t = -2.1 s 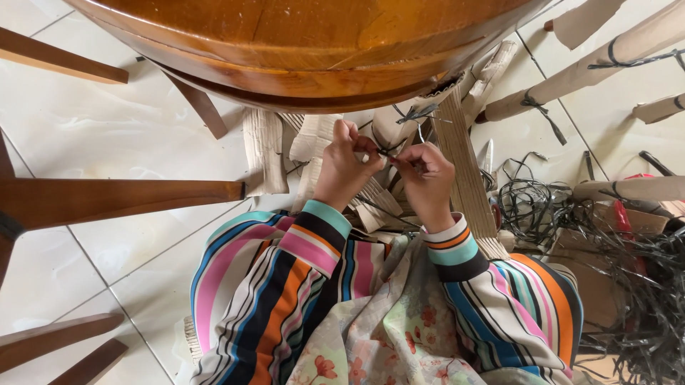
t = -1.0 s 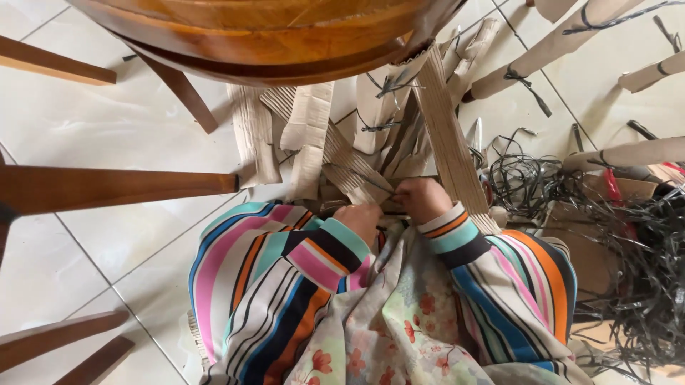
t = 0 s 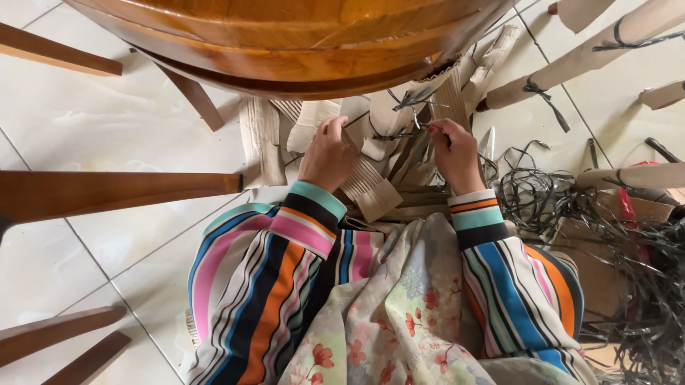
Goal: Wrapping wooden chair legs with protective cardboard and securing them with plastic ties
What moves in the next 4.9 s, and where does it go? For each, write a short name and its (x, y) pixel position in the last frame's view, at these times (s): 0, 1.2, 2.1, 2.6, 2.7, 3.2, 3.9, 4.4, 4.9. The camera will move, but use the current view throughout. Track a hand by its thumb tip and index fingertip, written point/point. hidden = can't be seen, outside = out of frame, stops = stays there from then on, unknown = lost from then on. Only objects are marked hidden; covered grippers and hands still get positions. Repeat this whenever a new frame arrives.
black plastic tie: (398, 135) (380, 137) (388, 174) (387, 152) (385, 151) (381, 156) (374, 154) (371, 154) (375, 157)
left hand: (348, 147)/(346, 117) (341, 156)/(340, 160) (380, 180)/(394, 168) (381, 166)/(382, 160) (380, 165)/(380, 161) (379, 161)/(384, 156) (369, 133)/(383, 153) (376, 134)/(379, 157) (375, 137)/(370, 144)
right hand: (432, 127)/(426, 124) (405, 143)/(403, 139) (384, 190)/(386, 190) (387, 170)/(390, 167) (387, 170)/(386, 169) (385, 172)/(381, 157) (379, 167)/(390, 175) (373, 173)/(379, 183) (370, 176)/(379, 187)

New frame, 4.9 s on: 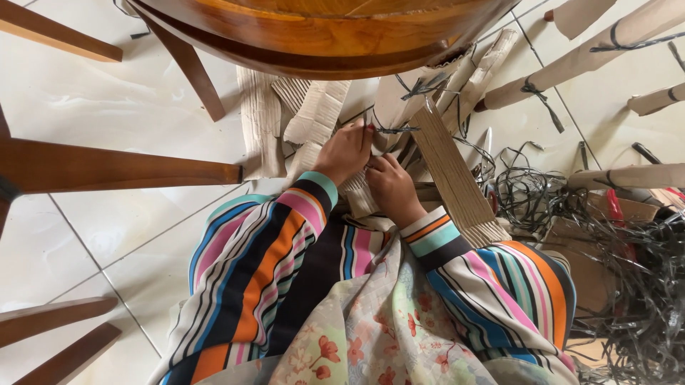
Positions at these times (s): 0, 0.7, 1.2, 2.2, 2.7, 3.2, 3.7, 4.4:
black plastic tie: (369, 150) (374, 172) (374, 164) (378, 158) (383, 156) (379, 150) (386, 152) (384, 160)
left hand: (370, 129)/(365, 137) (373, 182)/(369, 185) (354, 161)/(358, 172) (365, 138)/(365, 148) (375, 154)/(376, 153) (365, 154)/(368, 156) (383, 157)/(378, 159) (384, 161)/(380, 153)
right hand: (363, 168)/(371, 180) (382, 177)/(389, 185) (402, 172)/(419, 180) (390, 167)/(398, 176) (392, 162)/(404, 182) (400, 150)/(411, 173) (401, 155)/(408, 174) (386, 163)/(391, 167)

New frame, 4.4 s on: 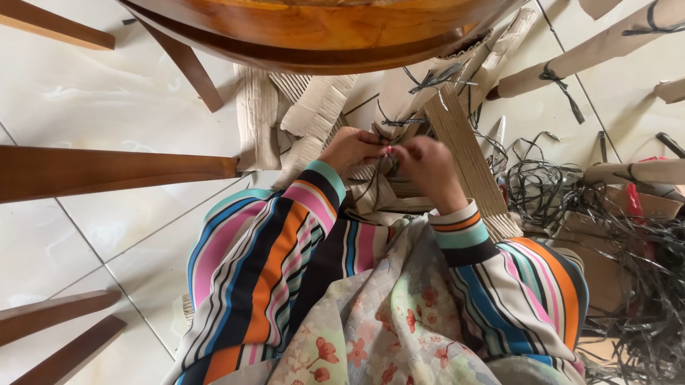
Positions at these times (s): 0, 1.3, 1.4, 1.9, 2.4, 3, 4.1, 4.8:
left hand: (388, 150)/(383, 142) (385, 140)/(382, 145) (383, 140)/(380, 146) (387, 147)/(376, 154) (386, 151)/(375, 157) (384, 153)/(377, 158) (384, 150)/(375, 155) (378, 157)/(385, 153)
right hand: (390, 153)/(395, 156) (382, 157)/(390, 151) (382, 158)/(388, 156) (381, 155)/(395, 153) (394, 154)/(392, 149) (392, 151)/(394, 147) (392, 150)/(397, 145) (391, 152)/(401, 143)

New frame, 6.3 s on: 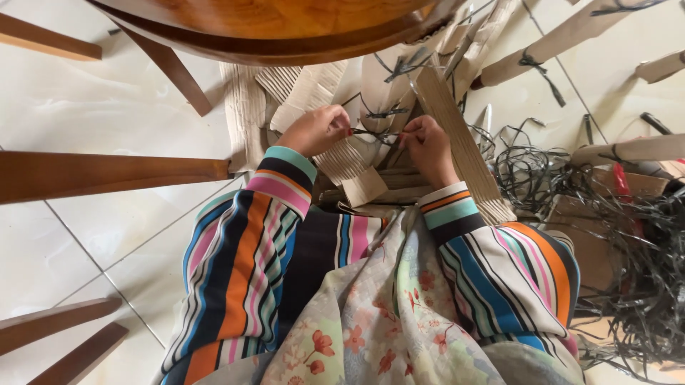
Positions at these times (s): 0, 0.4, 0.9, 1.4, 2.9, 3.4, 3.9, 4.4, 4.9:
black plastic tie: (378, 135) (381, 116) (381, 116) hidden (367, 129) (365, 130) (365, 135) stops
black-handled scissors: (484, 139) (484, 139) (484, 139) (498, 132) (478, 172) (452, 175) (447, 177) (415, 179) (440, 182)
long brown cardboard strip: (457, 144) (460, 114) (475, 108) (426, 134) (420, 144) stops
left hand: (352, 134)/(346, 127) (376, 200)/(380, 177) (387, 206)/(393, 191) (420, 207)/(440, 198) (373, 126)/(371, 125) (360, 126)/(363, 123) (366, 148)/(375, 150) (363, 154)/(373, 156) (375, 144)/(375, 139)
right hand: (406, 138)/(406, 131) (431, 149)/(433, 127) (490, 150)/(494, 135) (444, 164)/(440, 157) (461, 208)/(483, 187) (451, 212)/(472, 188) (450, 213)/(465, 191) (421, 193)/(431, 186) (444, 202)/(454, 193)

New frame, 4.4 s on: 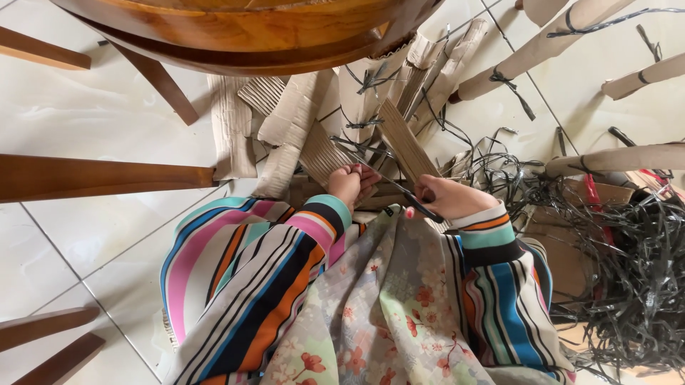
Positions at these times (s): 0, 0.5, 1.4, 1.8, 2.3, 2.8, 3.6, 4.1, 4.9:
black-handled scissors: (402, 190) (427, 194) (417, 198) (391, 196) (379, 186) (378, 189) (465, 173) (469, 148) (469, 148)
left hand: (355, 166)/(365, 168) (367, 156)/(368, 151) (357, 160)/(364, 164) (353, 170)/(358, 172) (355, 171)/(359, 177) (353, 174)/(355, 178) (384, 179)/(385, 181) (407, 180)/(410, 171) (409, 206)/(423, 195)
right hand: (410, 204)/(421, 197) (432, 213)/(443, 204) (437, 216)/(429, 202) (404, 215)/(411, 206) (395, 195)/(402, 204) (386, 202)/(394, 209) (462, 195)/(473, 195) (421, 179)/(404, 158) (478, 152)/(501, 126)

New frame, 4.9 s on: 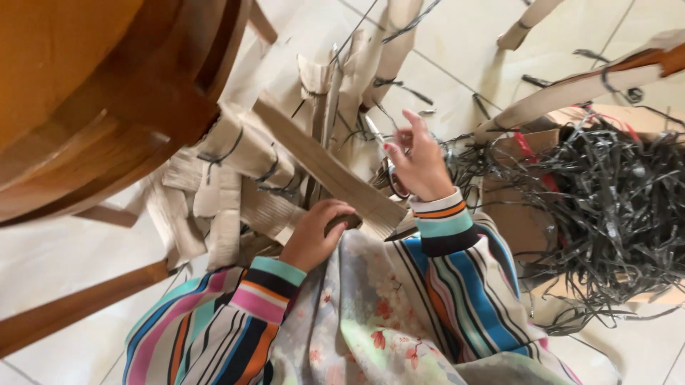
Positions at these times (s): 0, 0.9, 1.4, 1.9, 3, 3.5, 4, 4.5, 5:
black plastic tie: hidden hidden hidden hidden (348, 168) (328, 176) (339, 197) (299, 213) hidden
left hand: (344, 224)/(352, 210) (346, 232)/(352, 215) (340, 226)/(341, 206) (323, 212)/(326, 196) (341, 222)/(348, 206) (339, 207)/(328, 173) (316, 201)/(324, 201) (318, 254)/(314, 239) (307, 249)/(299, 235)
right hand: (389, 150)/(400, 119) (353, 174)/(349, 162) (349, 173)/(335, 157) (316, 209)/(303, 194) (364, 166)/(357, 168) (352, 166)/(343, 165) (352, 178)/(349, 176) (298, 214)/(309, 209) (330, 206)/(338, 195)

